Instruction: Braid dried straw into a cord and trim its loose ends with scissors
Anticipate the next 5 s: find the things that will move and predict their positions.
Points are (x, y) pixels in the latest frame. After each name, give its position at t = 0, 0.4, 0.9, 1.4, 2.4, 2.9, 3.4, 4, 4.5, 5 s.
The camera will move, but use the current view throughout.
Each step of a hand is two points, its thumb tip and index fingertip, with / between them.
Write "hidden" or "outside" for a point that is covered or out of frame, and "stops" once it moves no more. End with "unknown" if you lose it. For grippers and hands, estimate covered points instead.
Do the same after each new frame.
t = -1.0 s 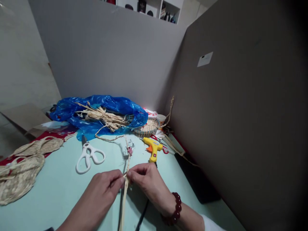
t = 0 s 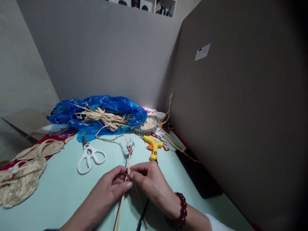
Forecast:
left hand: (133, 181)/(131, 179) (131, 171)/(127, 180) (131, 179)/(124, 188) (128, 171)/(125, 181) (125, 176)/(123, 189) (123, 193)/(129, 193) unknown
right hand: (130, 175)/(123, 179) (133, 174)/(128, 181) (137, 184)/(134, 189) (123, 190)/(124, 194) (131, 173)/(130, 187) (133, 179)/(138, 192) (132, 180)/(136, 191) (128, 179)/(123, 192) (132, 181)/(132, 191) (125, 202)/(123, 203)

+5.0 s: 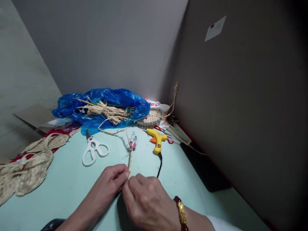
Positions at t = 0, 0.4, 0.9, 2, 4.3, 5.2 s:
braided straw cord: (130, 163) (129, 159) (131, 156) (120, 155) (128, 143) (127, 151)
left hand: (133, 172)/(125, 183) (131, 168)/(123, 177) (132, 171)/(124, 183) (116, 164)/(110, 174) (131, 144)/(130, 140) (132, 153)/(130, 150)
right hand: (129, 194)/(127, 194) (132, 166)/(132, 180) (129, 165)/(131, 167) (130, 140)/(131, 139) (134, 135)/(133, 137) (136, 139)/(135, 139)

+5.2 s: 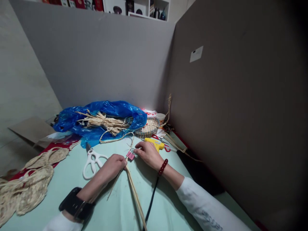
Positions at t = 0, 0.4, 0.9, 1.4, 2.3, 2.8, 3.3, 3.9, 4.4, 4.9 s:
braided straw cord: (126, 162) (125, 171) (122, 166) (122, 160) (126, 156) (126, 157) (127, 158) (128, 160) stops
pink binder clip: (130, 156) (129, 166) (126, 160) (126, 155) (129, 152) (129, 152) (129, 150) (131, 154) stops
left hand: (131, 163)/(130, 160) (130, 175)/(128, 174) (126, 169)/(124, 169) (125, 163)/(124, 161) (129, 158)/(127, 154) (129, 159)/(127, 155) unknown
right hand: (135, 150)/(134, 149) (135, 162)/(131, 165) (138, 148)/(136, 149) (132, 142)/(133, 140) (132, 141)/(134, 138) (129, 147)/(130, 142) (128, 142)/(130, 138) (131, 145)/(133, 141) (131, 158)/(133, 155) (133, 163)/(134, 170)

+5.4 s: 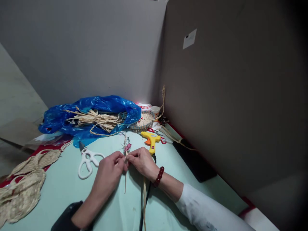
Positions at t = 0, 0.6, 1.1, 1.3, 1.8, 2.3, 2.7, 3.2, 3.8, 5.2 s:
right hand: (130, 159)/(128, 166) (129, 159)/(125, 166) (131, 161)/(128, 164) (134, 161)/(133, 164) (128, 175)/(125, 171) (130, 156)/(130, 162) (129, 160)/(127, 166) (132, 162)/(131, 166) (128, 160)/(130, 162) (135, 159)/(134, 163)

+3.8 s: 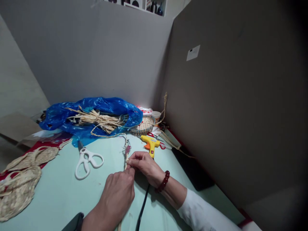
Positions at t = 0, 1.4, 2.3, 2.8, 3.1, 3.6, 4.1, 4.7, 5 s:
left hand: (129, 176)/(133, 179) (130, 160)/(128, 166) (129, 164)/(127, 173) (125, 164)/(122, 175) (128, 170)/(131, 179) (125, 183)/(134, 177) (130, 164)/(126, 171) stops
right hand: (128, 163)/(130, 164) (134, 162)/(133, 166) (126, 163)/(125, 168) (131, 165)/(128, 170) (133, 167)/(129, 171) (130, 167)/(127, 170) (130, 165)/(125, 167) (135, 167)/(132, 172) (135, 164)/(133, 169)

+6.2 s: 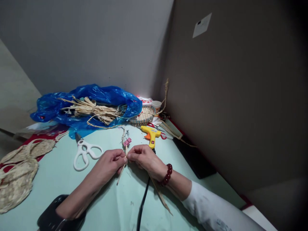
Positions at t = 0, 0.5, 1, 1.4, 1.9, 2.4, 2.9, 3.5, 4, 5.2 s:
left hand: (130, 158)/(124, 165) (128, 160)/(130, 167) (128, 168)/(134, 170) (133, 154)/(130, 158) (133, 157)/(128, 163) (132, 157)/(127, 165) (132, 156)/(129, 165) (130, 158)/(128, 167) (129, 157)/(128, 164) (129, 157)/(126, 164)
right hand: (128, 156)/(128, 161) (131, 158)/(126, 159) (128, 158)/(125, 159) (131, 156)/(125, 160) (138, 158)/(135, 161) (130, 172)/(126, 170) (135, 160)/(134, 161) (132, 160)/(129, 164) (135, 157)/(132, 164) (123, 152)/(128, 154)

